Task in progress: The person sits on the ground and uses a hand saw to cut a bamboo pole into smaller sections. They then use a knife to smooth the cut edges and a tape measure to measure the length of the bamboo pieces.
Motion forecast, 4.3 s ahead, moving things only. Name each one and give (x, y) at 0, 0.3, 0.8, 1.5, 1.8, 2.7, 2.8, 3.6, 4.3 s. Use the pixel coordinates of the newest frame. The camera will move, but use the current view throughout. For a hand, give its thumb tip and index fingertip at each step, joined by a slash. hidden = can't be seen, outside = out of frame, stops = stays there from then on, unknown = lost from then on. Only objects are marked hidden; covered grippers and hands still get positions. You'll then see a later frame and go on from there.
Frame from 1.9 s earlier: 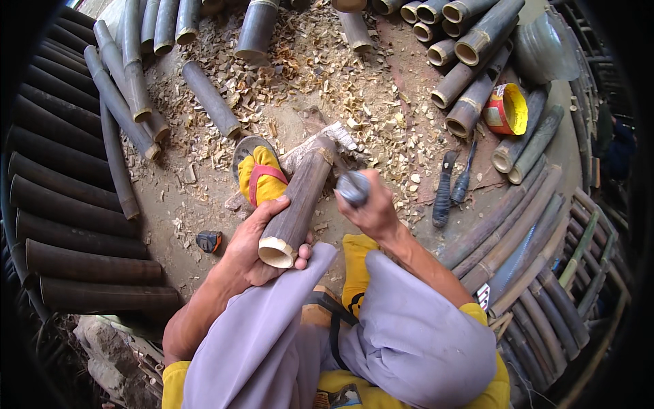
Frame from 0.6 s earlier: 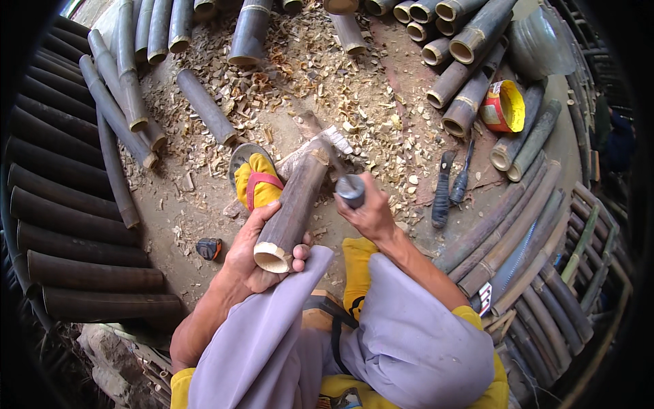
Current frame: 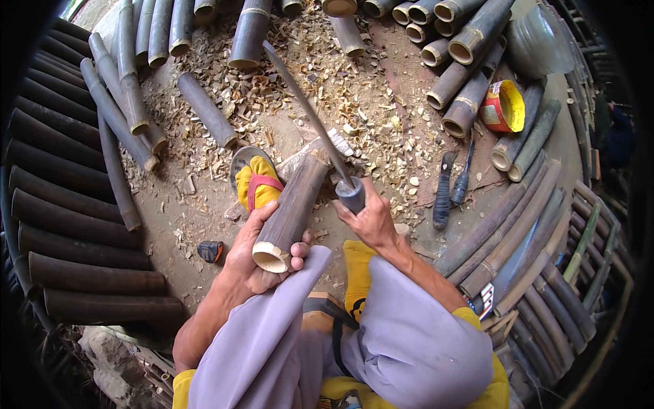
short bamboo tube with trimmed node: (292, 208) (299, 209) (256, 137) (266, 161) (270, 163) (157, 185) (167, 193) (190, 178) (190, 178)
machete with gray handle: (315, 123) (316, 130) (382, 127) (248, 139) (249, 147) (471, 188) (478, 198) (470, 189) (472, 190)
pale wooden plank: (319, 151) (319, 151) (319, 151) (319, 151) (319, 151) (319, 151) (319, 151) (319, 151) (298, 176)
left hand: (270, 199)/(305, 208) (276, 206)/(307, 214) (252, 154)/(215, 120) (274, 184)/(244, 165) (274, 187)/(246, 167) (123, 157)/(122, 149) (158, 150)/(146, 143) (241, 221)/(230, 207) (280, 207)/(256, 174)
right hand: (338, 201)/(352, 187) (339, 199)/(353, 188) (365, 211)/(379, 198) (295, 204)/(308, 176) (302, 199)/(312, 174) (446, 227)/(461, 225) (458, 235)/(473, 231) (455, 229)/(470, 219) (446, 255)/(453, 244)

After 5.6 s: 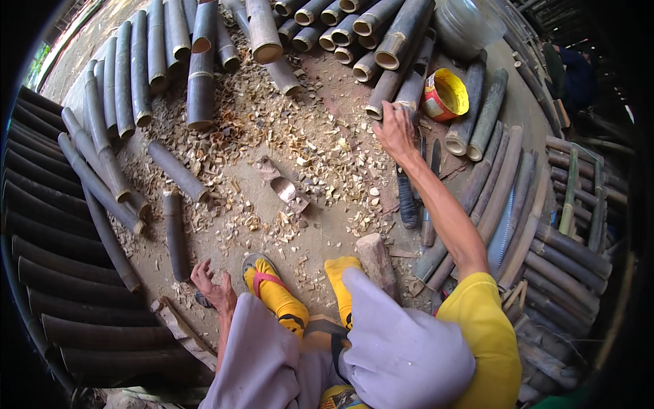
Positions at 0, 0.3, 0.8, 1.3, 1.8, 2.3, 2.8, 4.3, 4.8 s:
long brown bamboo pole: (393, 80) (395, 78) (417, 72) (423, 70) (427, 94) (308, 133) (200, 221) (240, 222) (276, 203)
notched wooden block: (283, 186) (283, 186) (283, 186) (283, 186) (283, 186) (283, 186) (283, 186) (281, 186) (276, 167)
left hand: (221, 275)/(207, 263) (236, 280)/(227, 269) (239, 279)/(233, 270) (248, 272)/(243, 263) (249, 271)/(242, 264) (254, 230)/(258, 214) (194, 220)/(213, 202) (253, 218)/(246, 208) (280, 197)/(270, 191)
right hand: (379, 121)/(384, 106) (377, 112)/(377, 98) (415, 121)/(411, 101) (402, 112)/(425, 100) (418, 143)/(418, 132) (354, 280)/(361, 233) (337, 311)/(316, 295) (297, 205)/(293, 172) (297, 209)/(304, 183)

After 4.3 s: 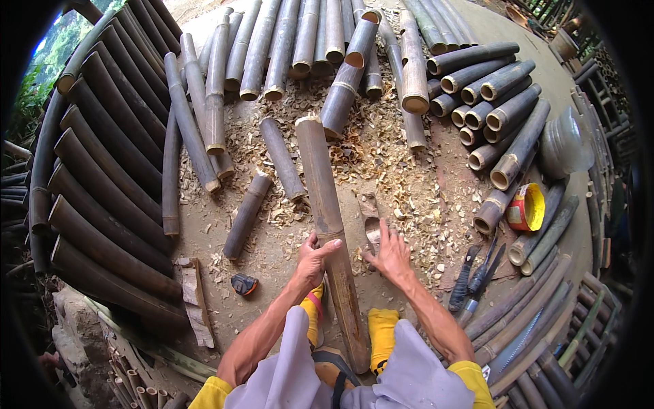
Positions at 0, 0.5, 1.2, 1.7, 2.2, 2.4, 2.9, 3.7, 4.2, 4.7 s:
long brown bamboo pole: (332, 240) (363, 239) (371, 242) (374, 232) stops
notched wooden block: (371, 225) (374, 206) (365, 205) stops
orange and black tape measure: (244, 284) (244, 284) (244, 284) (243, 284) (329, 296) (342, 302) (320, 296) (331, 323) (351, 295) (377, 183)
left hand: (339, 241)/(332, 228) (366, 234)/(357, 223) (333, 209)/(341, 190) (252, 295)/(242, 274) (343, 300)/(333, 277) (357, 310)/(345, 278) (334, 311)/(315, 282) (323, 327)/(331, 282) (357, 271)/(361, 275) (376, 166)/(386, 171)
right hand: (373, 247)/(386, 217) (377, 252)/(392, 232) (358, 277)/(380, 263) (392, 284)/(401, 269) (397, 314)/(399, 297) (391, 337)/(392, 318) (366, 339)/(365, 325) (337, 322)/(339, 304) (450, 281)/(459, 269) (452, 288)/(473, 269)

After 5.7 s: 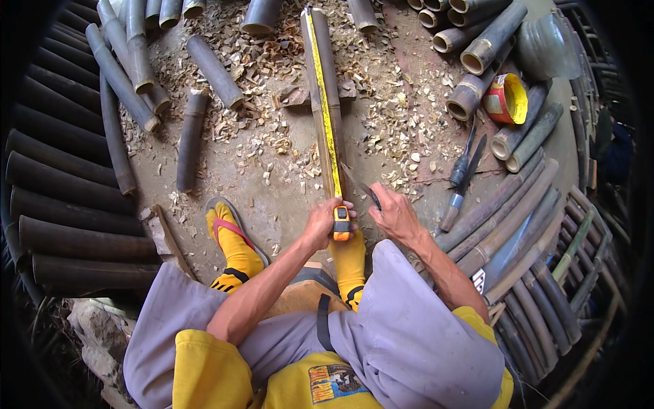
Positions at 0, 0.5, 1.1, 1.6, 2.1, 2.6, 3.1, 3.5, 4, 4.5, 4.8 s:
orange and black tape measure: (341, 223) (342, 224) (343, 224) (343, 224) (323, 222) (257, 181) (252, 175) stops
curved knife with black wrapped handle: (366, 190) (368, 192) (367, 192) (367, 191) (463, 173) (426, 140) (430, 155) stops
short smooth bamboo tube: (215, 72) (215, 72) (215, 72) (215, 72) (215, 72) (215, 72) (217, 66) (267, 108) (229, 130) (296, 160) (310, 181)
left hand: (338, 197)/(350, 207) (340, 198)/(351, 207) (341, 197)/(351, 207) (341, 197)/(351, 208) (323, 198)/(327, 201) (252, 159)/(245, 154) (248, 90)/(238, 94) (278, 161)/(279, 141) (226, 110)/(212, 96) (314, 149)/(270, 115) (332, 171)/(282, 140)
right hand: (373, 205)/(374, 192) (376, 202)/(375, 186) (377, 203)/(375, 187) (375, 199)/(375, 186) (449, 175)/(458, 158) (427, 153)/(440, 139) (454, 200)/(462, 188) (444, 202)/(449, 191) (442, 215)/(448, 203) (448, 200)/(464, 194) (447, 208)/(451, 211)

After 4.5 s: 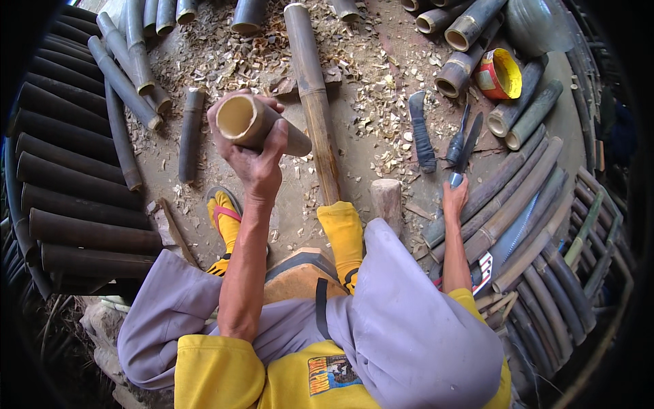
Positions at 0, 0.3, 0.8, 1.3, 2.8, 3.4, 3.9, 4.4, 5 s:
machete with gray handle: (466, 153) (470, 169) (455, 154) (412, 146) (464, 152) (460, 157) stops
long brown bamboo pole: (316, 107) (316, 107) (316, 107) (316, 107) (315, 105) (322, 138) (411, 84) (426, 46) (417, 31)
short smooth bamboo tube: (263, 127) (277, 144) (291, 150) (253, 128) (208, 136) stops
long dark gray bamboo pole: (475, 18) (475, 18) (475, 18) (475, 18) (475, 18) (475, 18) (475, 18) outside outside
left hand: (282, 119)/(244, 94) (301, 138)/(255, 115) (323, 144)/(289, 123) (271, 128)/(260, 114) (336, 173)/(322, 160) (335, 173)/(327, 158) (369, 141)/(359, 116) (309, 167)/(306, 158) (303, 159)/(300, 150)
right hand: (448, 181)/(465, 174) (447, 188)/(452, 192) (428, 198)/(439, 192) (403, 204)/(415, 190) (442, 185)/(462, 175) (415, 209)/(436, 194) (367, 149)/(381, 129) (411, 56)/(441, 53) outside

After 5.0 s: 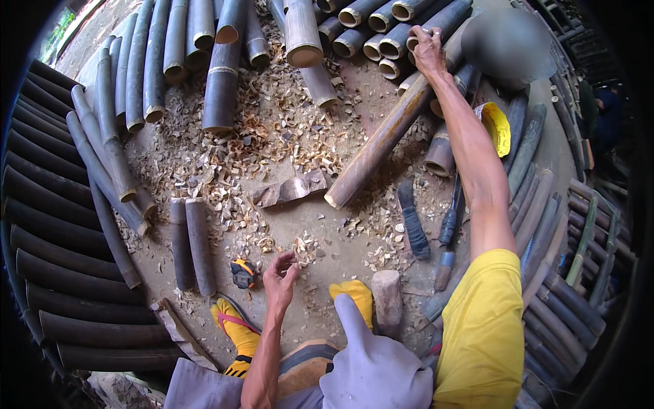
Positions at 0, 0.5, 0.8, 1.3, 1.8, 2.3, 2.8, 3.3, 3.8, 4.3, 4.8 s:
orange and black tape measure: (244, 273) (244, 273) (244, 273) (244, 273) (240, 267) (343, 307) (329, 332) (279, 193) (279, 176) (324, 313) (326, 312)
curved knife with black wrapped handle: (413, 220) (413, 220) (413, 220) (413, 220) (413, 220) (413, 220) (413, 220) (409, 214) (415, 238) (376, 272) (348, 276)
long dark gray bamboo pole: (441, 26) (358, 169) (370, 196) (299, 215) (305, 233) (300, 218) stops
left hand: (297, 264)/(293, 253) (312, 242)/(330, 233) (345, 318)/(320, 290) (269, 249)/(255, 233) (261, 267)/(242, 250) (362, 303)/(337, 252) (345, 311)/(338, 304) (273, 164)/(287, 168) (269, 152)/(283, 155) (319, 283)/(330, 287) (323, 281)/(334, 289)
right hand: (417, 44)/(408, 30) (326, 300)/(319, 291) (349, 251)/(359, 225) (301, 246)/(305, 224) (307, 257)/(320, 232) (347, 271)/(344, 259) (376, 295)/(385, 287) (411, 242)/(422, 222) (409, 255)/(415, 236) (377, 285)/(377, 270) (361, 282)/(356, 269)

